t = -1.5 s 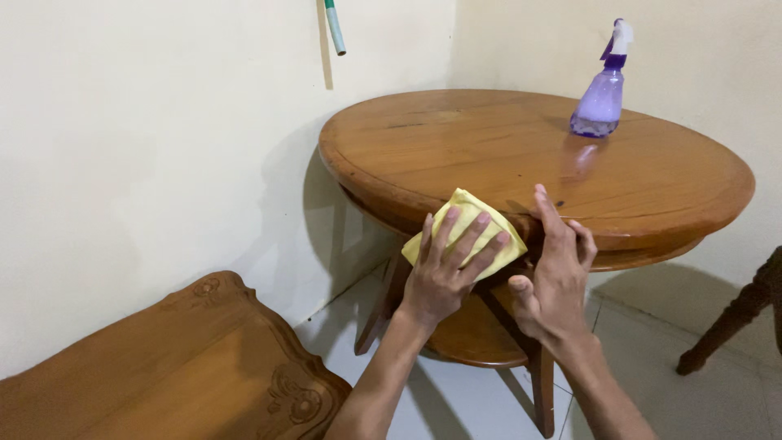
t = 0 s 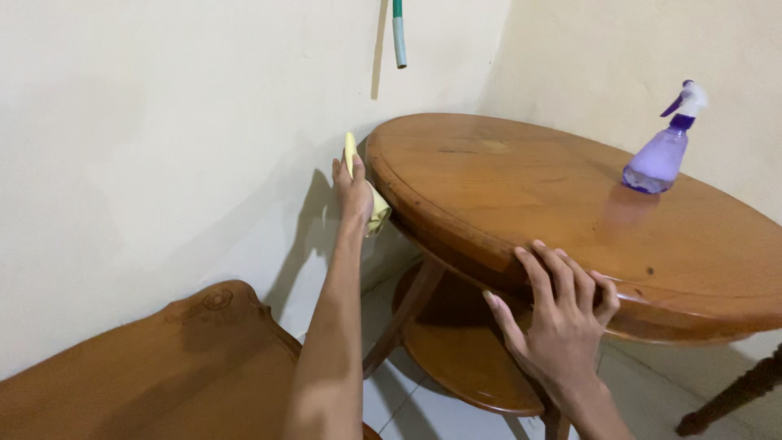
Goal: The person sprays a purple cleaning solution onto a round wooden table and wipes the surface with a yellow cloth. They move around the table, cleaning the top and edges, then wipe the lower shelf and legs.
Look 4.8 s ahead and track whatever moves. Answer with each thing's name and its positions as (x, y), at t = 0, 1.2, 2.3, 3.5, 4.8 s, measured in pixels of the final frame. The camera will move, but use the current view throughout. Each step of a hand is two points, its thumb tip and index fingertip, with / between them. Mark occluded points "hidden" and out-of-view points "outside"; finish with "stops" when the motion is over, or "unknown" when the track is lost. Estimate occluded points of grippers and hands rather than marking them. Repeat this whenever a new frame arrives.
yellow cloth: (368, 193) (425, 230) (423, 207) (436, 213) (581, 324)
left hand: (355, 157)/(346, 149) (441, 248)/(441, 217) (442, 217)/(442, 191) (460, 232)/(454, 195) (596, 346)/(626, 313)
right hand: (491, 294)/(525, 254) (482, 296)/(550, 245) (482, 309)/(552, 242) (620, 334)/(713, 287) (643, 345)/(713, 288)

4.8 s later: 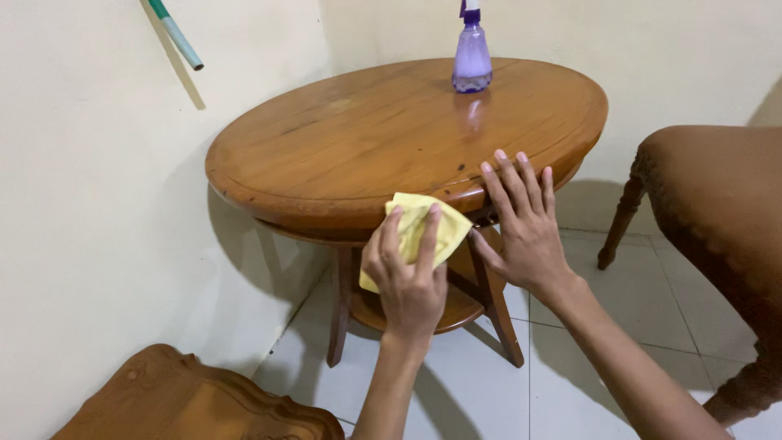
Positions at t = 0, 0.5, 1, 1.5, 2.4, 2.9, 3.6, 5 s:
yellow cloth: (415, 238) (298, 211) (423, 217) (400, 288) (306, 191) (490, 197) (523, 200) (555, 179)
left hand: (439, 249)/(437, 215) (318, 208)/(288, 178) (451, 221)/(433, 180) (380, 284)/(377, 262) (311, 175)/(270, 186) (525, 187)/(511, 150) (542, 212)/(564, 169) (486, 232)/(469, 186)
right hand: (471, 232)/(488, 167) (474, 232)/(492, 169) (506, 235)/(529, 171) (499, 272)/(494, 242) (561, 189)/(561, 157) (602, 185)/(599, 133) (600, 201)/(601, 145) (562, 177)/(579, 142)

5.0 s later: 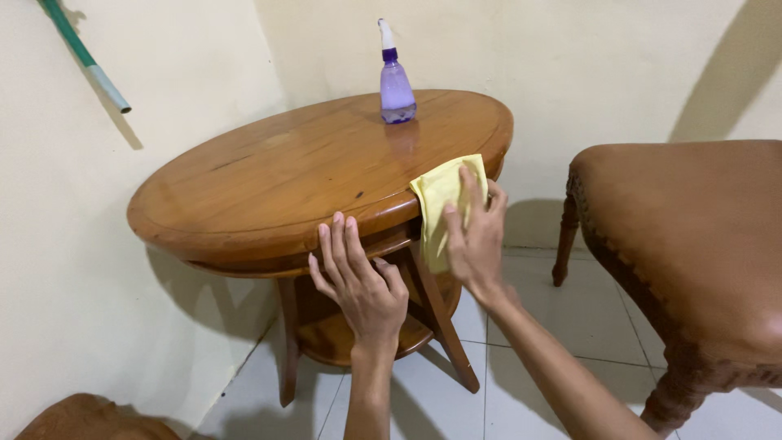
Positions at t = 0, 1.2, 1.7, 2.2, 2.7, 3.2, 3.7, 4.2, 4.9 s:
yellow cloth: (447, 205) (411, 245) (515, 181) (477, 189) (518, 200) (505, 165) (501, 171) (522, 177) (496, 187)
left hand: (376, 260)/(348, 218) (374, 262)/(358, 222) (400, 264)/(386, 228) (422, 267)/(403, 225) (448, 251)/(433, 217) (452, 258)/(438, 220) (442, 256)/(434, 225) (443, 256)/(436, 226) (444, 255)/(442, 223)
right hand: (453, 204)/(465, 171) (416, 286)/(403, 235) (518, 194)/(530, 148) (478, 212)/(484, 163) (528, 203)/(524, 180) (512, 154)/(501, 151) (504, 178)/(497, 157) (530, 172)/(516, 169) (493, 212)/(484, 177)

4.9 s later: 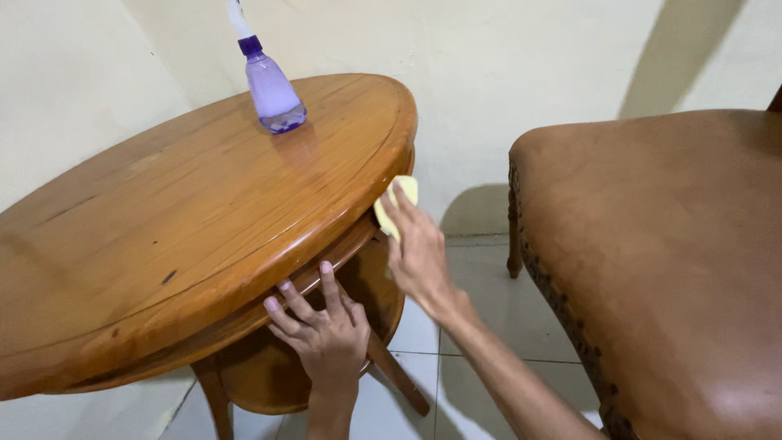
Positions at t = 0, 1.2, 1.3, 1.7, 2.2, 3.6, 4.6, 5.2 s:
yellow cloth: (396, 205) (384, 212) (373, 225) (378, 223) (365, 233) (302, 302) (325, 271) (390, 209)
left hand: (341, 295)/(324, 265) (338, 308)/(319, 267) (340, 308)/(321, 267) (319, 322)/(290, 290) (275, 341)/(236, 313) stops
right hand: (396, 236)/(379, 195) (400, 244)/(366, 229) (386, 257)/(355, 239) (395, 250)/(361, 231) (383, 266)/(346, 245) (316, 343)/(273, 307) (340, 312)/(300, 269) (398, 235)/(375, 198)

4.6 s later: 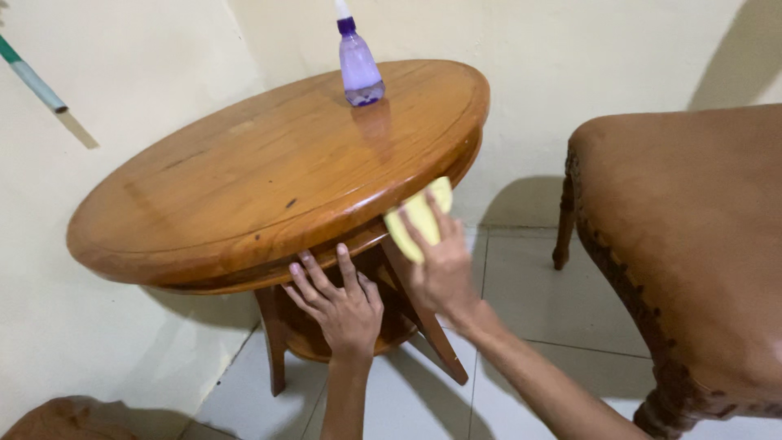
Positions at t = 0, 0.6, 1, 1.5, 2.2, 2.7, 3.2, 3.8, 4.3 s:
yellow cloth: (418, 218) (469, 177) (486, 162) (473, 172) (398, 231) (455, 194) (347, 253) (437, 201) (359, 251)
left hand: (358, 276)/(340, 247) (360, 278)/(339, 250) (359, 275)/(336, 249) (359, 271)/(333, 253) (355, 270)/(332, 256) (353, 274)/(332, 249) (349, 267)/(325, 242) (339, 275)/(326, 245) (335, 277)/(315, 248)
right hand: (425, 257)/(400, 212) (472, 202)/(457, 165) (495, 156)/(490, 125) (474, 161)/(472, 135) (404, 273)/(389, 222) (451, 214)/(443, 172) (355, 284)/(331, 240) (447, 230)/(424, 197) (367, 283)/(341, 246)

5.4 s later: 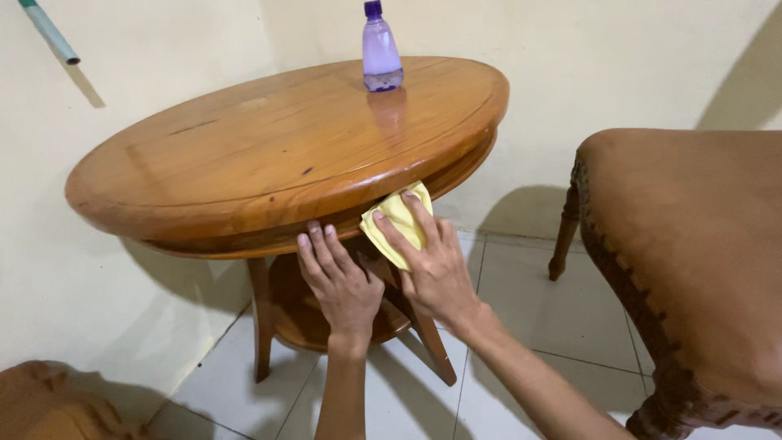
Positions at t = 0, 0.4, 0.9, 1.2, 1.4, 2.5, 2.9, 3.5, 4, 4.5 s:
yellow cloth: (396, 222) (474, 178) (483, 156) (497, 156) (497, 158) (394, 225) (389, 230) (383, 261) (355, 261) (336, 286)
left hand: (355, 255)/(327, 228) (366, 251)/(326, 231) (376, 246)/(355, 214) (375, 247)/(357, 215) (375, 246)/(358, 216) (392, 245)/(369, 216) (342, 253)/(346, 217) (349, 271)/(353, 251) (339, 276)/(333, 256) (304, 260)/(296, 239)
right hand: (409, 259)/(379, 216) (477, 213)/(466, 167) (482, 181)/(490, 141) (505, 138)/(498, 109) (508, 136)/(496, 110) (379, 267)/(388, 204) (392, 280)/(372, 221) (376, 313)/(366, 256) (365, 300)/(340, 267) (322, 305)/(377, 240)

